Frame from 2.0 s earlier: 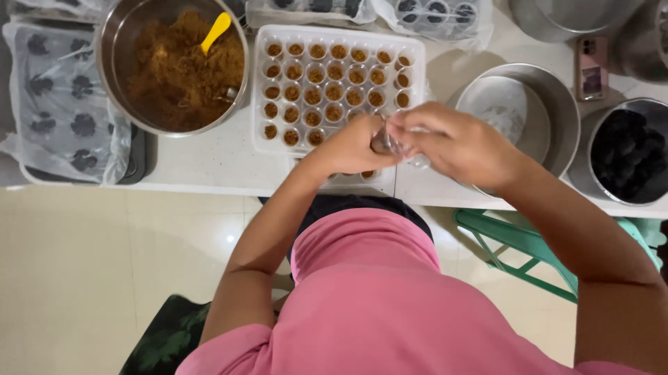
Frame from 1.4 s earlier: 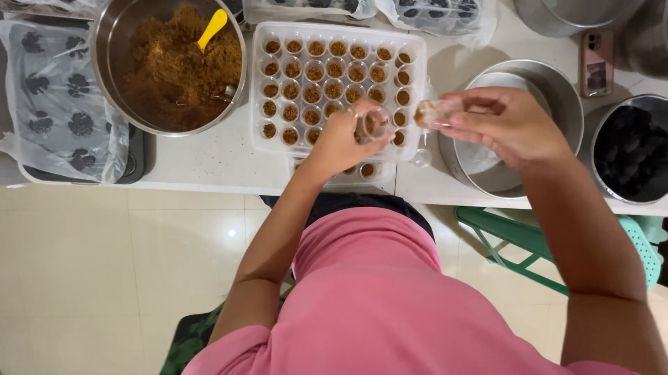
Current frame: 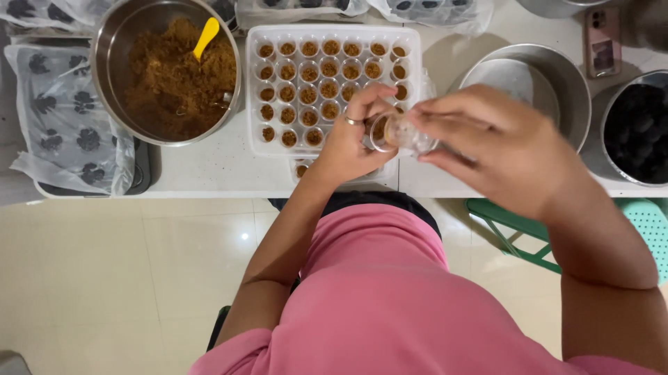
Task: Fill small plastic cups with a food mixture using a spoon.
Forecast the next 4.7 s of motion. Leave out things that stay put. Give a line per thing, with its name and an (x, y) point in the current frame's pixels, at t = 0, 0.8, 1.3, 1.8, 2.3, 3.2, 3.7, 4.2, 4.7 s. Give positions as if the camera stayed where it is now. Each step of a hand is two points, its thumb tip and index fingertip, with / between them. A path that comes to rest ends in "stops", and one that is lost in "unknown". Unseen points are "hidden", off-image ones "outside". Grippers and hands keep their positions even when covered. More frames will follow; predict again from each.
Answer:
empty clear plastic cup: (409, 134) (398, 133) (420, 124) (399, 123) (393, 123) (430, 116) (387, 86) (266, 84) (235, 79)
small plastic cup with brown crumbs: (382, 131) (387, 138) (385, 132) (389, 125) (386, 125) (377, 127) (343, 143) (267, 132) (220, 118)
left hand: (399, 144)/(390, 90) (415, 149)/(412, 96) (408, 138)/(394, 87) (411, 124)/(401, 79) (403, 123)/(382, 74) (398, 135)/(383, 94) (357, 143)/(335, 84) (276, 133)/(231, 85) (231, 124)/(200, 70)
right hand: (423, 165)/(413, 126) (411, 143)/(382, 127) (443, 135)/(420, 109) (420, 140)/(394, 120) (399, 150)/(390, 112) (448, 144)/(451, 100) (397, 99)/(394, 65) (270, 80)/(269, 70) (239, 71)/(239, 68)

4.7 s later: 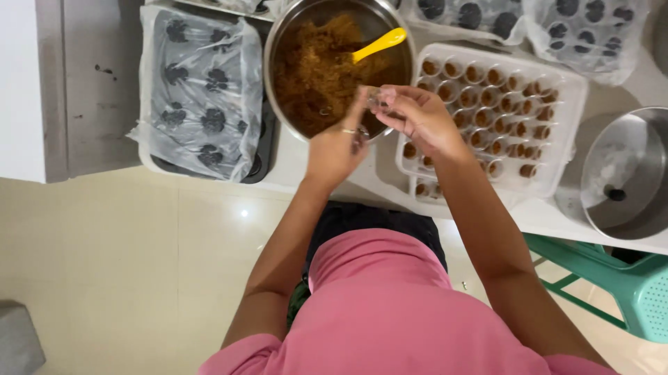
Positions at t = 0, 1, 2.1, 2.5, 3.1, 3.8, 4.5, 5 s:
empty clear plastic cup: (380, 101) (383, 102) (406, 90) (409, 111) (412, 107) (461, 172) (640, 214) (651, 250)
small plastic cup with brown crumbs: (358, 138) (353, 134) (387, 135) (382, 140) (382, 142) (438, 170) (518, 189) (553, 205)
left hand: (360, 143)/(359, 88) (358, 142)/(350, 95) (398, 138)/(370, 81) (393, 151)/(389, 93) (392, 150)/(390, 97) (463, 176)/(450, 90) (532, 198)/(543, 140) (551, 218)/(581, 153)
right hand: (393, 96)/(384, 89) (388, 113)/(395, 88) (420, 92)/(414, 87) (418, 119)/(418, 96) (428, 114)/(424, 93) (463, 203)/(452, 171) (621, 236)/(656, 203) (647, 271)/outside

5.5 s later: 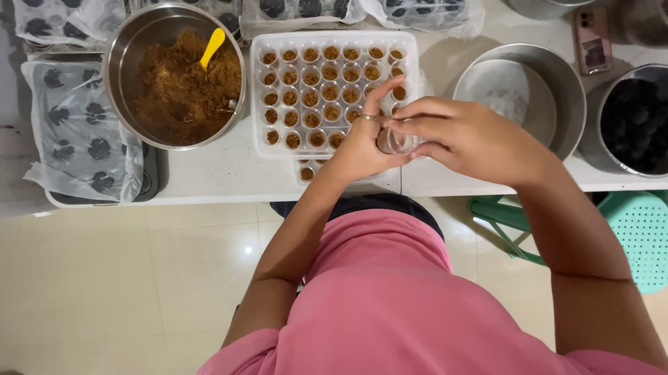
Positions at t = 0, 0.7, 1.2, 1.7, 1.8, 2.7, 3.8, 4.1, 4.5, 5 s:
empty clear plastic cup: (402, 138) (412, 124) (468, 99) (476, 141) (474, 149) (471, 155) (465, 156) (464, 154) (460, 155) (452, 149)
small plastic cup with brown crumbs: (389, 140) (400, 121) (379, 115) (368, 125) (375, 124) stops
left hand: (417, 157)/(397, 78) (423, 144)/(391, 62) (395, 145)/(394, 117) (368, 153)/(375, 133) (362, 145)/(377, 132) (352, 150)/(374, 123) (356, 130)/(361, 114) (355, 133)/(366, 111) (348, 128)/(356, 115) (356, 126)/(366, 116)
right hand: (416, 154)/(385, 128) (425, 146)/(406, 112) (476, 118)/(484, 74) (482, 159)/(496, 132) (479, 166)/(494, 140) (476, 172)/(491, 149) (470, 173)/(485, 146) (469, 173)/(483, 145) (466, 172)/(478, 146) (459, 166)/(470, 136)

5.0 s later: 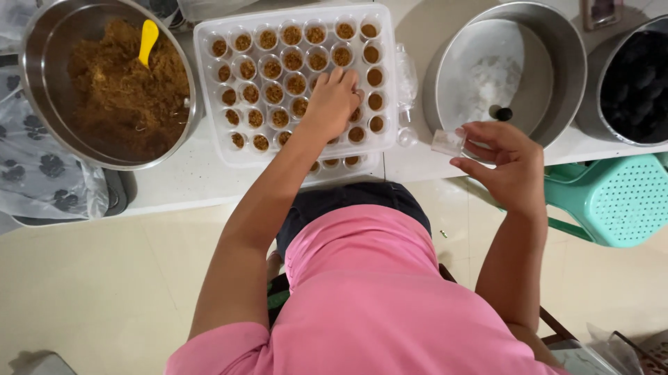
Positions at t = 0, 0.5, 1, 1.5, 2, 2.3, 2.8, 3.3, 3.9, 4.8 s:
empty clear plastic cup: (449, 143) (424, 122) (365, 128) (300, 208) (311, 201) (311, 194) (229, 172) (194, 172) (179, 162) (206, 158)
small plastic cup with brown crumbs: (348, 81) (294, 144) (285, 243) (226, 274) (233, 281) (204, 302) (107, 268) (86, 242) (68, 233) (62, 241)
left hand: (344, 112)/(354, 100) (354, 125)/(329, 77) (351, 170)/(301, 131) (327, 184)/(281, 152) (352, 190)/(265, 128) (332, 206)/(277, 133) (253, 178)/(224, 135) (231, 185)/(228, 139) (209, 166)/(205, 120) (235, 173)/(207, 133)
right hand: (457, 162)/(469, 128) (439, 137)/(435, 103) (382, 136)/(359, 103) (326, 224)/(293, 196) (337, 210)/(294, 199) (344, 191)/(301, 181) (250, 170)/(213, 154) (223, 164)/(175, 154) (204, 157)/(160, 145) (233, 162)/(194, 140)

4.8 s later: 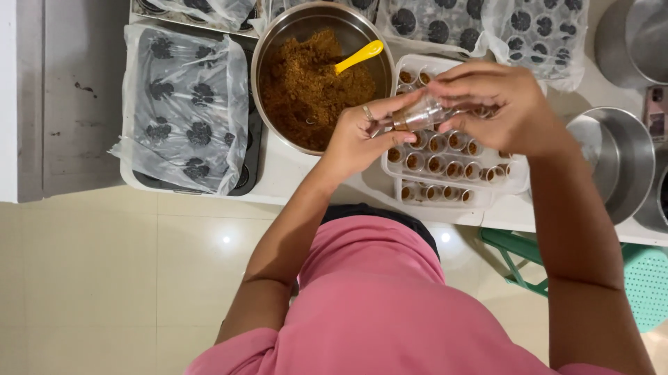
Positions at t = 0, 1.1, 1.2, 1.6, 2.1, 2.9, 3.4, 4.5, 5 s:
small plastic cup with brown crumbs: (386, 127) (391, 126) (389, 126) (391, 127) (398, 115) (399, 125) (396, 129) (394, 125) (396, 123)
left hand: (411, 139)/(416, 93) (417, 136)/(403, 63) (418, 135)/(402, 65) (422, 138)/(412, 69) (408, 135)/(405, 70) (418, 140)/(400, 57) (418, 145)/(408, 65) (403, 138)/(406, 108) (404, 135)/(409, 103)
right hand: (446, 123)/(436, 90) (448, 122)/(442, 91) (454, 119)/(447, 87) (450, 118)/(446, 94) (453, 127)/(433, 89) (461, 125)/(453, 90) (449, 131)/(438, 95) (450, 133)/(447, 95) (451, 131)/(449, 90)

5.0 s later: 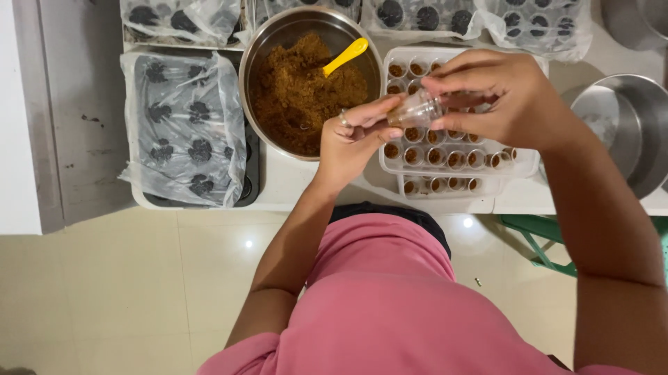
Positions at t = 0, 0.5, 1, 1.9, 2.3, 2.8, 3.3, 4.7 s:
empty clear plastic cup: (417, 108) (423, 113) (455, 132) (500, 152) (509, 152) (572, 149) (592, 175) (560, 189)
small plastic cup with brown crumbs: (384, 123) (387, 129) (409, 141) (468, 170) (470, 162) (486, 159) (458, 145) (439, 124)
left hand: (394, 133)/(394, 102) (400, 137)/(401, 108) (420, 149)/(417, 119) (473, 178)/(480, 155) (481, 168)/(480, 135) (492, 175)/(496, 142) (463, 160)/(472, 122) (428, 127)/(441, 115)
right hand: (437, 125)/(428, 85) (443, 125)/(435, 91) (476, 146)/(459, 109) (519, 156)/(503, 129) (519, 162)/(513, 130) (579, 167)/(586, 126) (606, 189)/(620, 163) (570, 202)/(579, 180)

